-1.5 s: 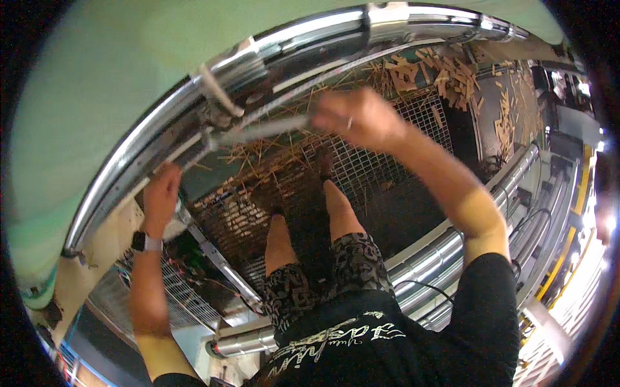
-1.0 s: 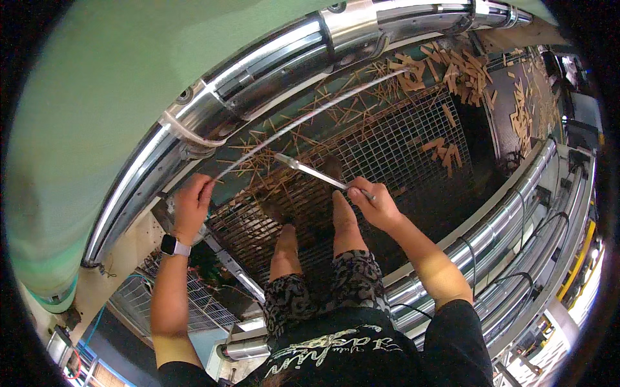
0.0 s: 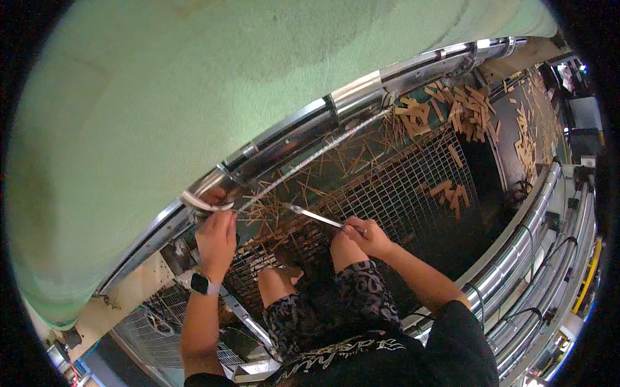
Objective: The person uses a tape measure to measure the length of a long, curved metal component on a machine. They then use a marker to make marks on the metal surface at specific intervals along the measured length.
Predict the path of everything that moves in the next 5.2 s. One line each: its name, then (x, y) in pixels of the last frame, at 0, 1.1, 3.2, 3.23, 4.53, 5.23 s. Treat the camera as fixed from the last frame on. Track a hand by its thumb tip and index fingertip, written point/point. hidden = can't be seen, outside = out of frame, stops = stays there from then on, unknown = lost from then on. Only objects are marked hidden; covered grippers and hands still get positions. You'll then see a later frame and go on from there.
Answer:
green tape measure: (235, 215) (230, 216) (199, 243) stops
large silver hex key: (322, 219) (270, 146) (317, 138) (317, 135) (252, 87) (250, 93)
left hand: (234, 216)/(231, 215) (221, 225)/(217, 227) (199, 218)/(189, 219) stops
right hand: (344, 229)/(346, 230) (284, 149)/(287, 147) (334, 176)/(337, 159) (338, 169)/(341, 152) (297, 107)/(316, 95) (292, 108)/(307, 94)

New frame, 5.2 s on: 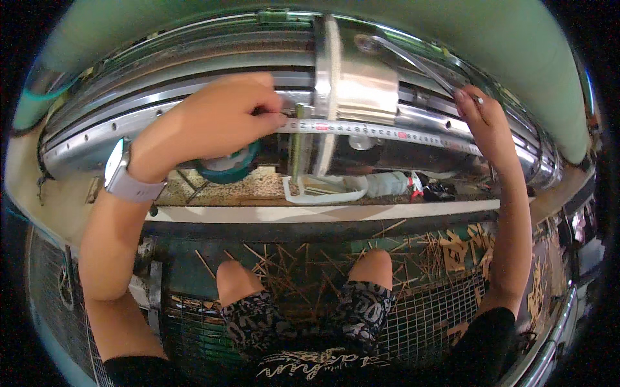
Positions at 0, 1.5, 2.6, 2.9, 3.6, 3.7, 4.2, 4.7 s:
green tape measure: (229, 164) (273, 274) (251, 243) (248, 237) hidden hidden hidden hidden
large silver hex key: (424, 71) (335, 185) (395, 204) (394, 198) (392, 185) (393, 187) (362, 201) (375, 193)
left hand: (279, 121)/(259, 118) (301, 253)/(294, 248) (257, 210)/(245, 203) stops
right hand: (456, 94)/(459, 103) (358, 193)/(360, 191) (378, 203)/(384, 193) (358, 195)/(363, 192) (401, 158)/(382, 150) (405, 168)/(380, 158) (363, 210)/(340, 184) (363, 194)/(370, 194)

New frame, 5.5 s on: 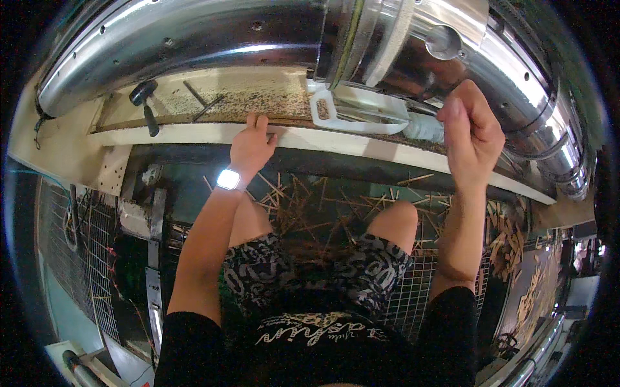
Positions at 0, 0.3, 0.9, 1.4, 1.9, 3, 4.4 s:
large silver hex key: hidden hidden (439, 125) (452, 119) (447, 127) (475, 382) (397, 135)
right hand: (449, 99)/(446, 111) (454, 88)/(452, 99) (464, 125)/(449, 121) (451, 129)/(477, 119) (429, 125)/(444, 111) unknown

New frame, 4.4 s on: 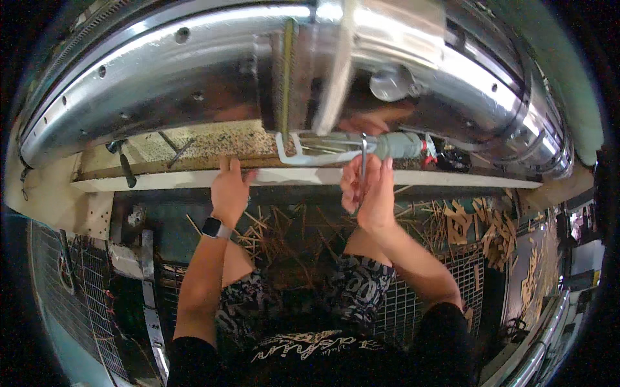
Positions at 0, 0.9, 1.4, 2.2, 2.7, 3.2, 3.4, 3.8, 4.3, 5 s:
large silver hex key: (363, 166) (341, 176) (401, 158) (349, 152) (356, 168) (379, 154) (363, 178) (355, 149) (359, 148) (361, 135)
right hand: (391, 155)/(357, 166) (347, 189)/(344, 183) (369, 154)/(368, 149) (352, 153)/(349, 140) (350, 156)/(343, 136) (347, 137)/(365, 138) (343, 156)/(339, 144) (333, 148)/(336, 139) (373, 169)/(371, 166) (379, 145)/(390, 142)

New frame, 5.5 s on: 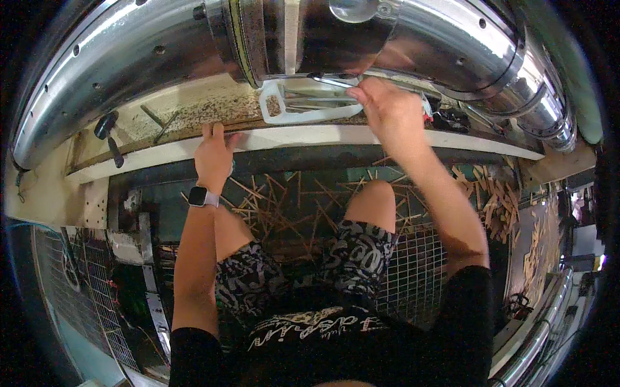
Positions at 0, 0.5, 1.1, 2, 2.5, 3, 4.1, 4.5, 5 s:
green tape measure: hidden (233, 166) hidden hidden hidden hidden hidden (218, 175) (204, 174)
large silver hex key: (334, 83) (342, 97) (341, 109) (350, 96) (358, 93) (356, 104) hidden hidden (428, 141)
left hand: (237, 134)/(220, 130) (240, 138)/(225, 136) (244, 144)/(229, 140) (236, 138)/(222, 135) (239, 136)/(223, 135) (239, 140)/(225, 139) (233, 139)/(225, 134) (232, 139)/(222, 132) (216, 140)/(202, 131)
right hand: (350, 92)/(367, 97) (334, 120)/(355, 137) (327, 112)/(326, 141) (364, 113)/(362, 123) (367, 105)/(366, 117) (362, 115)/(358, 135) (323, 109)/(328, 103) (327, 99)/(329, 98) (444, 154)/(448, 151)

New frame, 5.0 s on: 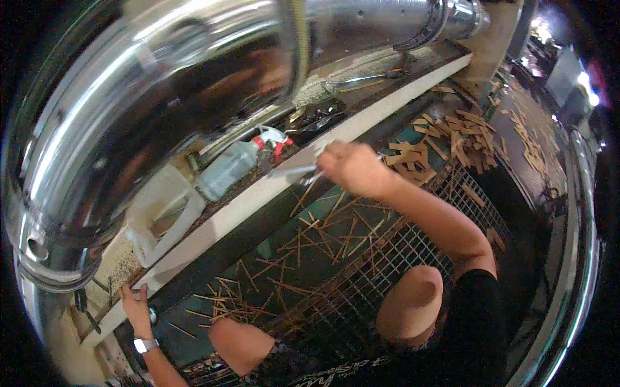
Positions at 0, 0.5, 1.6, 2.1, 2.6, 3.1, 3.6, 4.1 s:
large silver hex key: (295, 172) (331, 115) (342, 154) (275, 81) (291, 95) (254, 101) (269, 136) (269, 117)
left hand: (142, 286)/(130, 284) (253, 205)/(237, 198) (272, 185)/(258, 182) (274, 186)/(261, 179) (275, 184)/(262, 177) (279, 186)/(265, 179) stops
right hand: (327, 169)/(329, 162) (355, 112)/(351, 107) (335, 113)/(330, 126) (285, 78)/(270, 96) (294, 96)/(274, 106) (258, 107)/(253, 102) (262, 108)/(264, 133) (271, 77)/(264, 109)

